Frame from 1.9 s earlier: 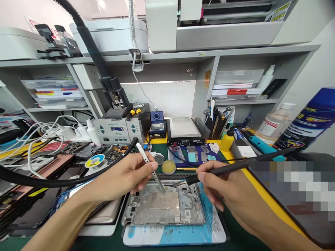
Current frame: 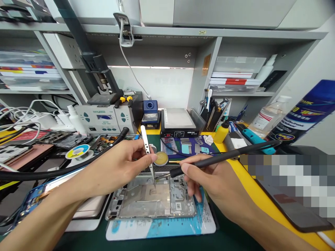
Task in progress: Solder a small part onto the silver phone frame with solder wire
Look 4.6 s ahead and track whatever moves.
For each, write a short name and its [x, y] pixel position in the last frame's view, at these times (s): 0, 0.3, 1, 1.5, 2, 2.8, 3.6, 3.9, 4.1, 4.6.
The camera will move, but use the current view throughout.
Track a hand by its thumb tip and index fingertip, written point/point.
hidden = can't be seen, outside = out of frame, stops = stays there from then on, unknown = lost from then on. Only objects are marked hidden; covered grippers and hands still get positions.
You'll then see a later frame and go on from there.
black soldering iron: [202, 165] [202, 164] [206, 169] [207, 172] [206, 171] [206, 172] [208, 171] [208, 168] [208, 168] [214, 164]
left hand: [163, 159]/[151, 167] [162, 159]/[150, 166] [159, 160]/[152, 166] [158, 163]/[152, 165] [162, 157]/[151, 165] [161, 159]/[150, 166] [159, 162]/[151, 166] [159, 156]/[150, 163] [158, 157]/[150, 162] [157, 151]/[149, 161]
right hand: [177, 162]/[178, 168] [177, 167]/[178, 168] [181, 174]/[181, 175] [182, 177]/[182, 177] [183, 178]/[180, 177] [183, 179]/[180, 178] [184, 180]/[183, 178] [185, 173]/[185, 175] [184, 173]/[184, 175] [194, 167]/[201, 172]

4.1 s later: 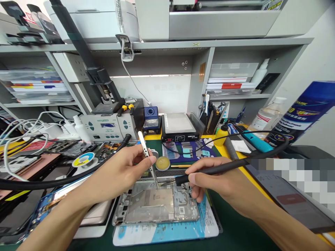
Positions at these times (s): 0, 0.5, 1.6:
metal tweezers: [149, 159] [146, 158] [121, 141]
black soldering iron: [208, 172] [214, 167] [219, 160]
left hand: [160, 163]/[153, 167] [158, 157]/[151, 166] [129, 144]/[132, 148]
right hand: [185, 177]/[186, 179] [194, 171]/[202, 176] [206, 161]/[215, 165]

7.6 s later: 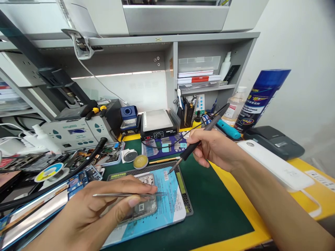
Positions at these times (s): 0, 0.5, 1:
metal tweezers: [129, 195] [113, 192] [97, 189]
black soldering iron: [195, 142] [187, 145] [173, 142]
right hand: [187, 142]/[193, 146] [170, 144]/[182, 150] [158, 142]/[171, 148]

